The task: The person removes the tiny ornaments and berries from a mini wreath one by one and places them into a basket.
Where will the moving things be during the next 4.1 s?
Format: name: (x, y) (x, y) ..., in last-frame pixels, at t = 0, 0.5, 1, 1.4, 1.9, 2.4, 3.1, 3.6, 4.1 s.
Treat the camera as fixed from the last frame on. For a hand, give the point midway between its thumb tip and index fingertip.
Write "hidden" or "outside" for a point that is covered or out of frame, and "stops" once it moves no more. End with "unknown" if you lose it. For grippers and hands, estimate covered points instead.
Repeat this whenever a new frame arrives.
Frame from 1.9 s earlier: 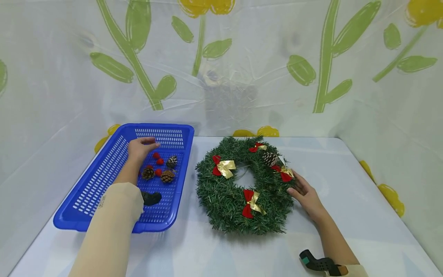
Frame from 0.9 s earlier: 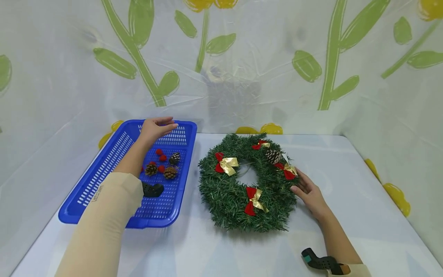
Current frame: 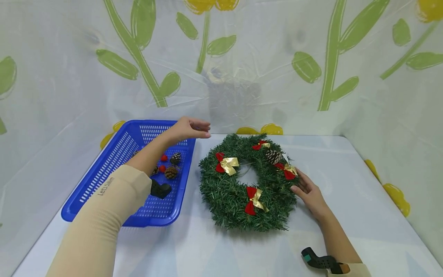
left hand: (208, 130) (221, 135) (234, 137) (243, 140) (255, 139) (261, 136) (275, 143) (274, 152) (274, 155)

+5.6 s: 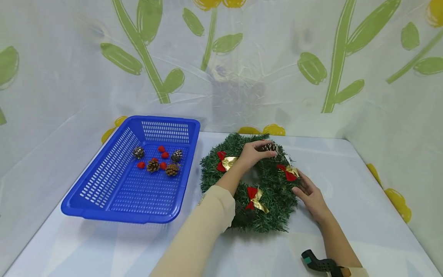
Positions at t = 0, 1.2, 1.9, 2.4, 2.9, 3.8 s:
large white-tipped pine cone: (269, 148) (262, 138) (249, 131) (256, 147) (240, 149) (184, 143)
left hand: (274, 147) (267, 137) (253, 131) (260, 148) (243, 150) (187, 142)

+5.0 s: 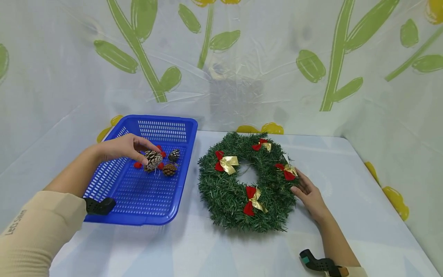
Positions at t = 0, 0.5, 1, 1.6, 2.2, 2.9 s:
large white-tipped pine cone: (154, 159) (153, 171) (155, 182) (154, 184) (162, 194) (162, 194)
left hand: (152, 158) (152, 171) (155, 182) (154, 178) (152, 163) (161, 144)

